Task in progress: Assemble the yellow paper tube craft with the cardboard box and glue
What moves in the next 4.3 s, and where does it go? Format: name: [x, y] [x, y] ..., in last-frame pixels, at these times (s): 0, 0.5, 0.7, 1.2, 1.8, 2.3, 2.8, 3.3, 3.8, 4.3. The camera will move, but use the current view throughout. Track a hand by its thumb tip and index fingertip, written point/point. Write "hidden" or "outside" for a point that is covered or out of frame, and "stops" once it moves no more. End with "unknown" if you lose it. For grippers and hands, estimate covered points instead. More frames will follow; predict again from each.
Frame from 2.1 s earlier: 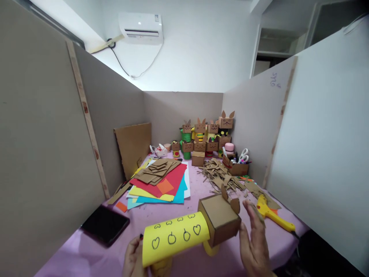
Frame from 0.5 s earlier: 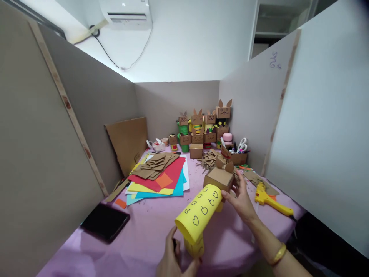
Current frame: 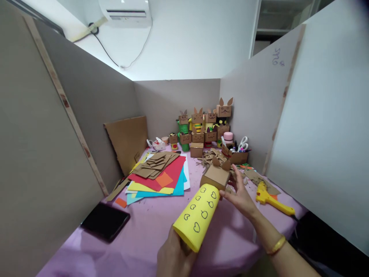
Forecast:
yellow paper tube animal with cardboard box head: [203, 208] [201, 204] [201, 205] [203, 202] [204, 206] [201, 193] [198, 181] [201, 182] [204, 181] [205, 183]
left hand: [189, 246]/[182, 227] [192, 250]/[180, 225] [188, 248]/[171, 220] [189, 234]/[177, 214] [182, 235]/[181, 219] [190, 223]/[193, 216] [191, 202]/[190, 193] [200, 213]/[192, 194] [201, 219]/[200, 198] [198, 214]/[196, 197]
right hand: [221, 190]/[233, 166] [218, 188]/[228, 164] [219, 188]/[229, 165] [220, 188]/[229, 167] [218, 188]/[227, 167] [211, 173]/[216, 153] [206, 166]/[208, 159] [209, 205]/[212, 185] [207, 217]/[201, 200] [199, 214]/[195, 203]

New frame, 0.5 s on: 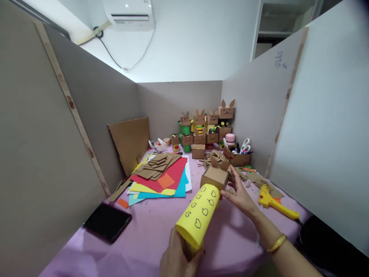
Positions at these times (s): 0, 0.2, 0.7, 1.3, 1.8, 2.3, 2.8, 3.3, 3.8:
yellow paper tube animal with cardboard box head: [204, 205] [204, 207] [205, 204] [206, 208] [203, 194] [200, 182] [203, 184] [206, 183] [207, 184]
left hand: [194, 252]/[182, 227] [190, 250]/[173, 221] [191, 236]/[179, 216] [184, 236]/[183, 221] [192, 225]/[195, 217] [193, 203]/[192, 194] [203, 214]/[194, 195] [203, 221]/[202, 200] [200, 216]/[198, 198]
right hand: [221, 190]/[230, 166] [221, 190]/[231, 167] [223, 189]/[231, 169] [221, 189]/[229, 169] [213, 174]/[218, 155] [208, 167]/[210, 160] [212, 207]/[214, 186] [209, 219]/[203, 202] [201, 216]/[197, 205]

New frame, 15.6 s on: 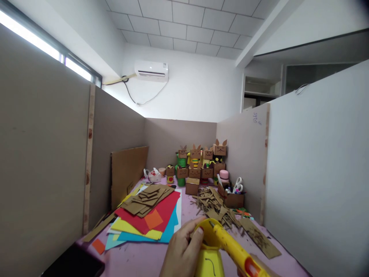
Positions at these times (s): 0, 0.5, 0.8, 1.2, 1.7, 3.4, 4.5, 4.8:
yellow paper tube animal with cardboard box head: [209, 255] [209, 253] [208, 251] [207, 247] [207, 251] [191, 224] stops
yellow hot glue gun: hidden hidden [274, 227] [261, 243] [249, 253] stops
small black paper tassel: hidden hidden hidden hidden hidden [200, 239] [194, 187] [191, 189]
left hand: [204, 228]/[210, 219] [202, 226]/[208, 219] [201, 223]/[204, 214] [202, 221]/[204, 213] [199, 223]/[201, 214] [204, 242]/[206, 250] [185, 189]/[191, 189] [194, 192]/[194, 185]

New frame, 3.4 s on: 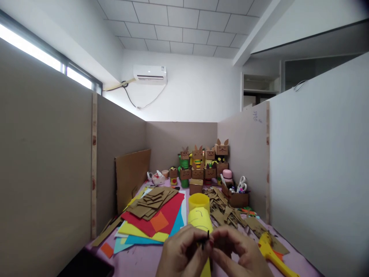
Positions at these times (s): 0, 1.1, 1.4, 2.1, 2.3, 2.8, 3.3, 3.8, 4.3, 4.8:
small black paper tassel: [206, 239] [197, 188] [194, 190] [197, 192] stops
left hand: [210, 242]/[212, 249] [189, 190]/[195, 190] [198, 193]/[198, 186] [200, 190]/[202, 189] [199, 191]/[202, 188] [198, 190]/[202, 189] [197, 190]/[201, 189] [194, 196]/[200, 188] [194, 194]/[201, 188] [196, 188]/[201, 184]
right hand: [211, 250]/[209, 242] [196, 192]/[198, 192] [195, 194]/[197, 194] [201, 200]/[197, 193] [200, 200]/[197, 195] [200, 201]/[198, 199] [200, 200]/[198, 198] [199, 200]/[198, 198] stops

